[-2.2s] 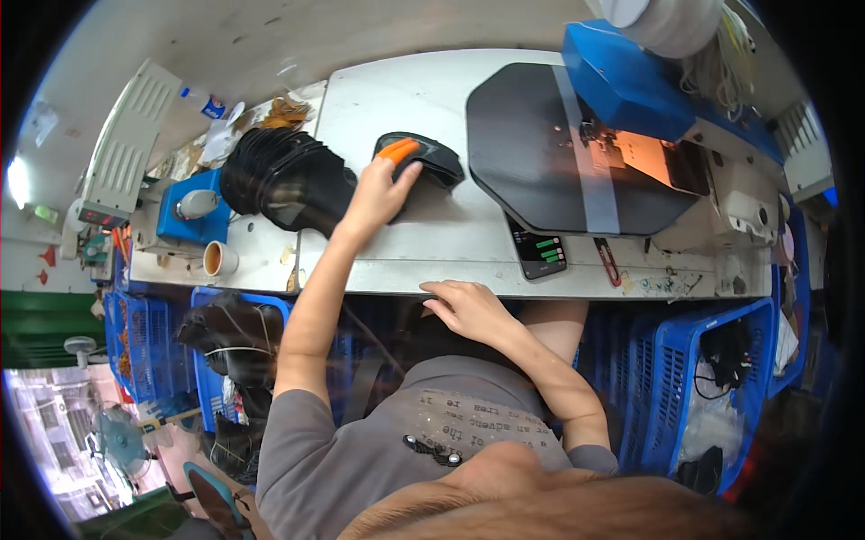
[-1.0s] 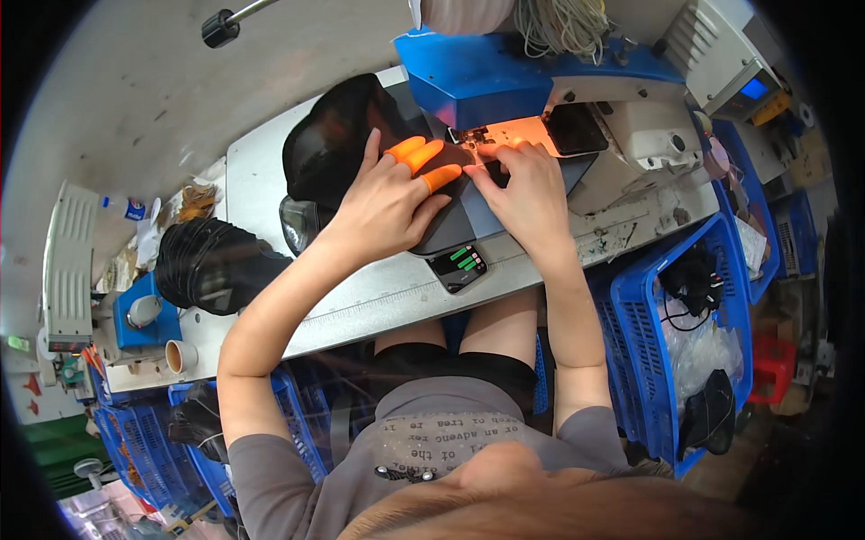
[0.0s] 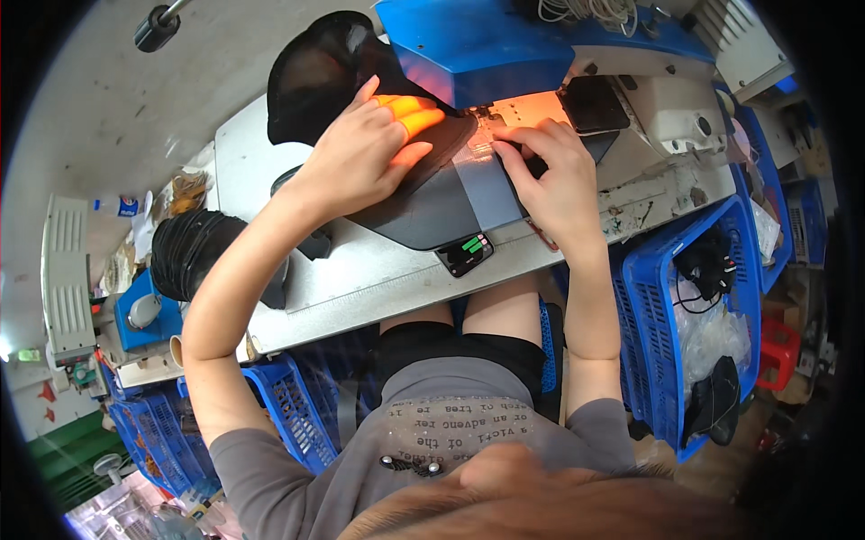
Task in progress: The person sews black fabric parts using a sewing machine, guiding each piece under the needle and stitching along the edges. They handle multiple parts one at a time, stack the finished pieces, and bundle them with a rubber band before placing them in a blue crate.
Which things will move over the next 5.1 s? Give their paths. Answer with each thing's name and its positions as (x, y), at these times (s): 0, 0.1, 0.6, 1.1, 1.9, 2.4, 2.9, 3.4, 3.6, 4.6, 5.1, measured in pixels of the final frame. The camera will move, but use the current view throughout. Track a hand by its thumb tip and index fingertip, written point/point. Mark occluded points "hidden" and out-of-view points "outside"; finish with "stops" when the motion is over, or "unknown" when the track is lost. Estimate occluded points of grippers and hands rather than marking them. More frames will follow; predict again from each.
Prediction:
black leather shoe piece: (349, 84) (342, 85) (334, 112) (342, 153) (333, 119) (316, 160) (335, 177) (323, 201) (201, 223) (227, 270) (227, 270)
black leather shoe piece: (292, 189) (292, 189) (292, 189) (292, 189) (292, 189) (292, 189) (292, 189) (292, 189) (292, 189) (302, 187) (333, 135)
left hand: (424, 151)/(437, 119) (418, 152)/(431, 117) (423, 151)/(428, 118) (437, 148)/(429, 122) (418, 139)/(427, 110) (419, 138)/(411, 108) (432, 133)/(407, 103) (402, 251)/(406, 178) (259, 246)/(249, 204) (294, 174)/(293, 174) (430, 202)/(437, 175)
right hand: (502, 150)/(503, 137) (512, 155)/(513, 144) (514, 159)/(514, 151) (511, 157)/(513, 152) (510, 159)/(512, 155) (510, 157)/(512, 153) (512, 157)/(513, 152) (514, 155)/(513, 147) (517, 153)/(518, 146) (518, 153)/(518, 145) (492, 168)/(493, 157)

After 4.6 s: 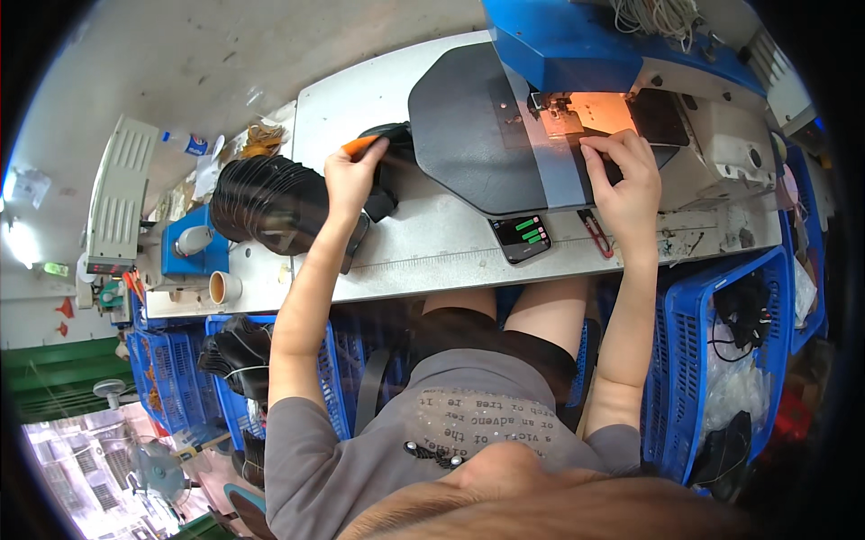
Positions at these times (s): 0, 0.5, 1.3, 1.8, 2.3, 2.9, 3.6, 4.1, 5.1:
black leather shoe piece: (381, 151) (425, 103) (445, 66) (447, 55) (452, 45) (443, 64) (448, 111) (424, 80) (405, 138)
left hand: (376, 136)/(375, 137) (504, 179)/(514, 156) (501, 135)/(522, 114) (498, 129)/(522, 115) (496, 118)/(520, 103) (498, 120)/(515, 100) (499, 142)/(518, 118) (499, 124)/(507, 94) (504, 148)/(487, 116)
right hand: (589, 151)/(589, 144) (564, 158)/(566, 149) (553, 131)/(562, 120) (553, 132)/(555, 118) (570, 136)/(573, 129) (594, 151)/(594, 141) stops

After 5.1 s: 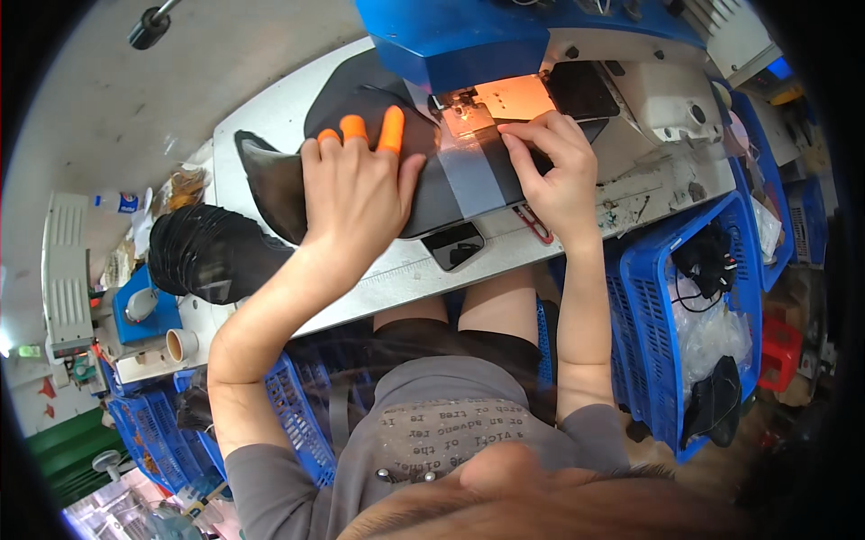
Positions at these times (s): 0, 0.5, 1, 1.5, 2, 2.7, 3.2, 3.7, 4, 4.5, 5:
black leather shoe piece: (304, 173) (283, 234) (207, 240) (217, 296) (384, 304) (399, 308) (395, 300) (392, 300) (367, 347) (234, 272) (223, 270)
left hand: (410, 158)/(388, 127) (354, 254)/(377, 196) (232, 207)/(242, 195) (269, 267)/(255, 258) (378, 264)/(396, 265) (413, 251)/(418, 259) (411, 246)/(418, 254) (409, 246)/(418, 255) (419, 331)/(432, 272) (307, 307)/(269, 259) (317, 184)/(297, 174)
right hand: (510, 138)/(509, 131) (511, 136)/(510, 130) (518, 134)/(514, 126) (476, 205)/(477, 173) (441, 276)/(437, 272) (436, 254)/(434, 245) (437, 256)/(434, 248) (437, 256)/(434, 248) (421, 301)/(415, 284) (452, 187)/(448, 180) (454, 189)/(451, 186)

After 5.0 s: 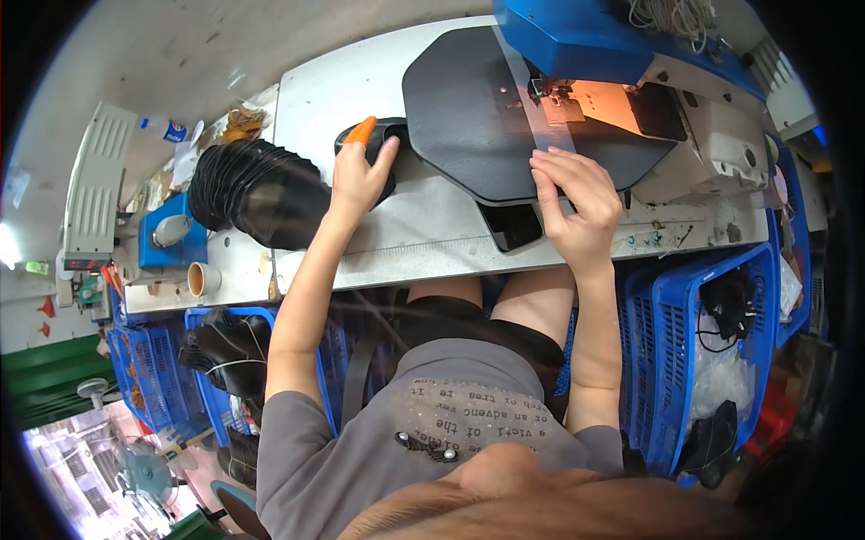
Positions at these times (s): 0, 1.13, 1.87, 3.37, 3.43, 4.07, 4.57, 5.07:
black leather shoe piece: (372, 143) (461, 52) (483, 27) (529, 69) (521, 67) (504, 64) (511, 117) (487, 115)
left hand: (394, 141)/(373, 128) (504, 145)/(523, 126) (504, 123)/(520, 101) (501, 129)/(515, 112) (501, 128)/(513, 109) (504, 105)/(508, 80) (521, 112)/(509, 83) (504, 137)/(495, 100)
right hand: (539, 171)/(539, 166) (553, 129)/(567, 120) (556, 123)/(563, 109) (578, 139)/(579, 136) stops

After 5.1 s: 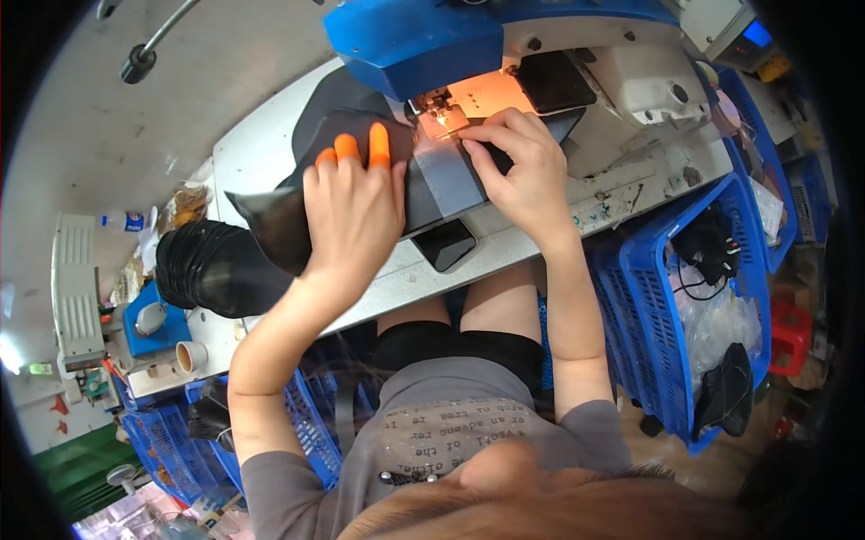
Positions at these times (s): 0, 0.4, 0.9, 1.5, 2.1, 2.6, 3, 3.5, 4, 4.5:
black leather shoe piece: (305, 192) (309, 233) (242, 280) (222, 279) stops
black leather shoe piece: (270, 206) (270, 206) (270, 206) (230, 183) (310, 161) (307, 138) (309, 116) (308, 106) (308, 140) (315, 155)
left hand: (395, 168)/(377, 135) (402, 242)/(394, 194) (310, 315)/(278, 267) (230, 171)/(224, 168) (419, 212)/(414, 166) (410, 163)/(410, 128) (400, 154)/(411, 120) (399, 152)/(398, 119) (406, 149)/(403, 116) (399, 150)/(407, 132)
right hand: (471, 143)/(471, 139) (472, 143)/(471, 136) (475, 142)/(474, 135) (478, 141)/(475, 134) (457, 164)/(463, 142) (441, 131)/(458, 117) (441, 132)/(452, 115) (484, 143)/(480, 133) stops

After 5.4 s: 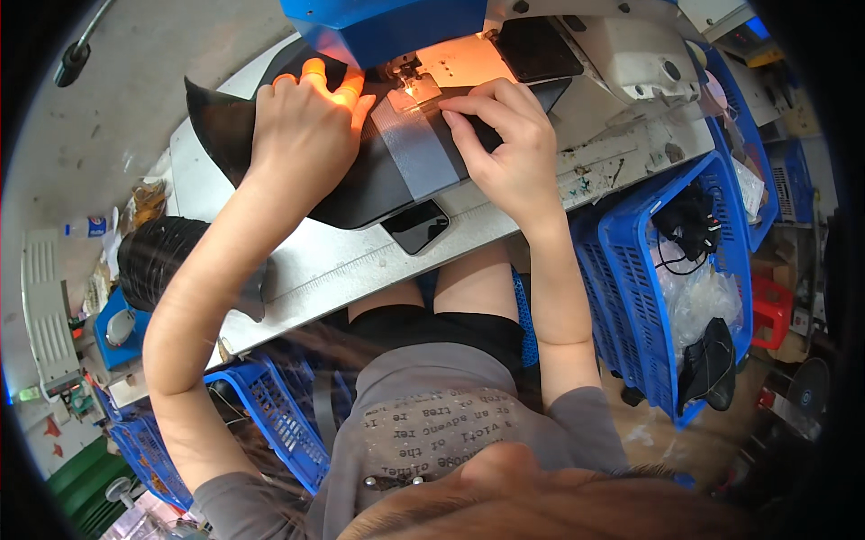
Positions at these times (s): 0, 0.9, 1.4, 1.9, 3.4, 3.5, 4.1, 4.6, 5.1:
black leather shoe piece: (254, 132) (252, 190) (275, 240) (387, 327) (372, 286) stops
left hand: (358, 100)/(350, 74) (349, 159)/(323, 125) (356, 271)/(360, 231) (377, 296)/(363, 279) (363, 240)/(351, 237) stops
right hand: (453, 117)/(451, 109) (455, 117)/(453, 109) (416, 236)/(394, 213) (396, 288)/(401, 285) (376, 227)/(371, 239) (376, 226)/(371, 238) (374, 226)/(371, 238) (373, 239)/(371, 232) (376, 229)/(375, 240)

